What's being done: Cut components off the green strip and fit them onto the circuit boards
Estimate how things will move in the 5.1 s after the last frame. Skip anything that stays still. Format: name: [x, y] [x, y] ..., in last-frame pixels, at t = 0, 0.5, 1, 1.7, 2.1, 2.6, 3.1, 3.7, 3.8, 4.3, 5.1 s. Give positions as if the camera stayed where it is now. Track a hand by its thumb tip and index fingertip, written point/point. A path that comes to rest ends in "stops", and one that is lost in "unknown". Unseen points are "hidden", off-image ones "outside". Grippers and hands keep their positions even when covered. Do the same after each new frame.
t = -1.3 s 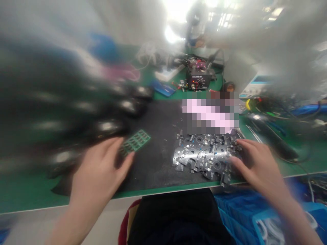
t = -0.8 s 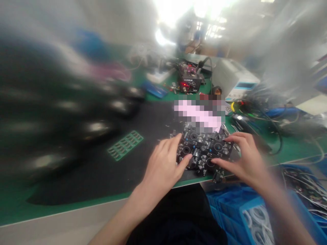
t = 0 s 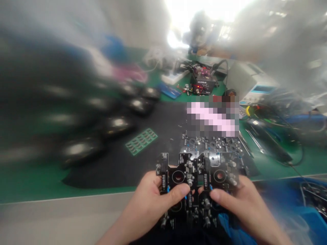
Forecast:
black circuit board: [177, 176] [162, 170] [154, 162] [181, 171] [180, 170] [169, 128] [167, 119] [166, 121] [166, 121] [166, 121] hidden
black circuit board: [177, 212] [165, 213] [174, 184] [200, 201] [200, 201] [209, 152] [183, 111] stops
black circuit board: [220, 175] [221, 172] [225, 125] hidden hidden [223, 125] [225, 127] [226, 129] [225, 128] [206, 130] [165, 125]
black circuit board: [216, 213] [220, 216] [234, 133] hidden hidden [236, 132] [235, 135] [235, 137] [233, 136] [225, 147] [206, 116]
left hand: [184, 188]/[187, 176] [170, 178]/[160, 176] [162, 166]/[159, 153] [179, 169]/[179, 169] [179, 159]/[180, 169] [178, 129]/[168, 126] [169, 122]/[163, 111] [200, 168]/[197, 132] [201, 169]/[197, 132] [197, 126]/[199, 128] [169, 122]/[167, 122]
right hand: [211, 196]/[201, 183] [217, 192]/[209, 179] [229, 128]/[235, 119] [203, 186]/[201, 181] [203, 180]/[200, 196] [212, 138]/[210, 147] [185, 108]/[187, 105] [226, 138]/[231, 128] [224, 139]/[229, 129] [220, 151]/[220, 136] [204, 113]/[204, 113]

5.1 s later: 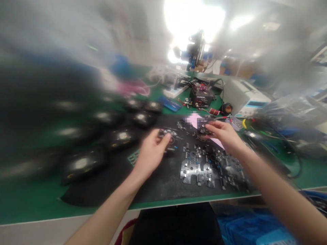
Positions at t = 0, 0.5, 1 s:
black circuit board: [206, 129] [203, 121] [203, 122]
left hand: [172, 135]/[169, 135] [170, 140]/[167, 128] [201, 171]/[195, 146]
right hand: [204, 126]/[203, 125] [210, 124]/[214, 118] [215, 169]/[216, 152]

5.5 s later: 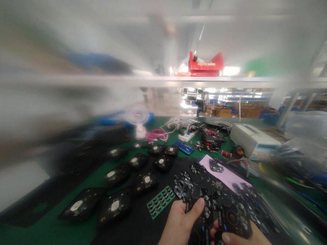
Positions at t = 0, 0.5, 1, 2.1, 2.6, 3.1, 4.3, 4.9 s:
black circuit board: [200, 203] [201, 205] [184, 191] hidden hidden [184, 208] [206, 208] hidden
black circuit board: [198, 235] [196, 240] [183, 226] hidden hidden [225, 208] [241, 224] [241, 224]
black circuit board: [234, 214] [234, 218] [238, 201] [244, 192] [244, 192] [244, 192] [248, 196] [207, 211]
black circuit board: hidden hidden [235, 235] [262, 214] [262, 214] [262, 214] [262, 212] [237, 236]
left hand: [203, 198]/[209, 213] [202, 198]/[207, 206] [191, 187]/[189, 196] unknown

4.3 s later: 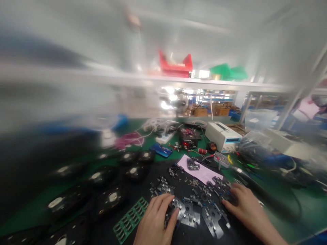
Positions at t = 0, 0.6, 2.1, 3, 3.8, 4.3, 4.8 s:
black circuit board: [221, 189] [182, 218] [151, 226] [151, 219] [157, 219] [158, 222] [160, 224]
black circuit board: [232, 200] [210, 237] [214, 181] stops
left hand: [172, 209]/[175, 198] [198, 222]/[188, 216] [157, 222]/[149, 210] [156, 219]/[146, 202] [155, 217]/[155, 204] unknown
right hand: [225, 200]/[230, 193] outside/[204, 224] [218, 178]/[223, 170] [225, 175]/[226, 174] [228, 177]/[229, 176] [163, 128]/[168, 128] [160, 142]/[164, 147]

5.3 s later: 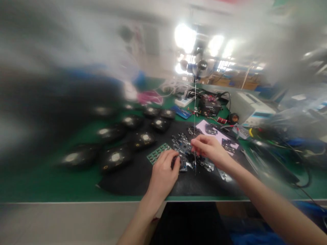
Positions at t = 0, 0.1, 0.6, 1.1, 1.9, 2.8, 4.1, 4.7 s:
black circuit board: [179, 163] [180, 163] [181, 164] [183, 167] [186, 171] [185, 168] [176, 159] outside
thin solder wire: [195, 144] [196, 150] [195, 184] [200, 192] [197, 183] [197, 189] [193, 171] [193, 171]
left hand: [178, 159]/[179, 154] [178, 159]/[179, 154] [177, 163]/[179, 154] [197, 170]/[198, 152] [191, 197]/[195, 179] [199, 204]/[198, 179] [166, 168]/[166, 155] [197, 219]/[193, 221]
right hand: [191, 141]/[193, 147] [191, 147]/[194, 154] [193, 189]/[191, 199] [200, 203]/[196, 211] [199, 224]/[191, 223] [199, 241]/[194, 243] outside outside

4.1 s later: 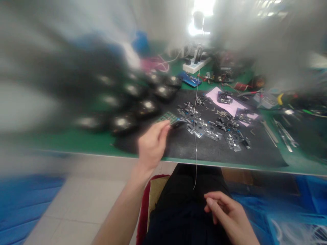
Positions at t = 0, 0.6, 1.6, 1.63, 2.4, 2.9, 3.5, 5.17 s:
green component strip: [167, 118] [167, 118] [168, 122] [168, 123] [199, 158] [205, 169] [207, 182] [174, 157]
black circuit board: [176, 124] [210, 199] [231, 159] [229, 157] [225, 152] [222, 150] stops
left hand: [168, 133]/[169, 122] [194, 176]/[193, 178] [166, 131]/[161, 120] [166, 132]/[160, 121] [183, 167]/[180, 145] [181, 176]/[188, 162] [186, 186]/[189, 173] [164, 159]/[156, 142]
right hand: [209, 200]/[204, 199] [221, 215]/[211, 204] [235, 170]/[235, 162] [234, 167]/[236, 158] [203, 165]/[205, 155] [200, 177]/[204, 166] [200, 188]/[202, 172] [264, 105]/[263, 107]

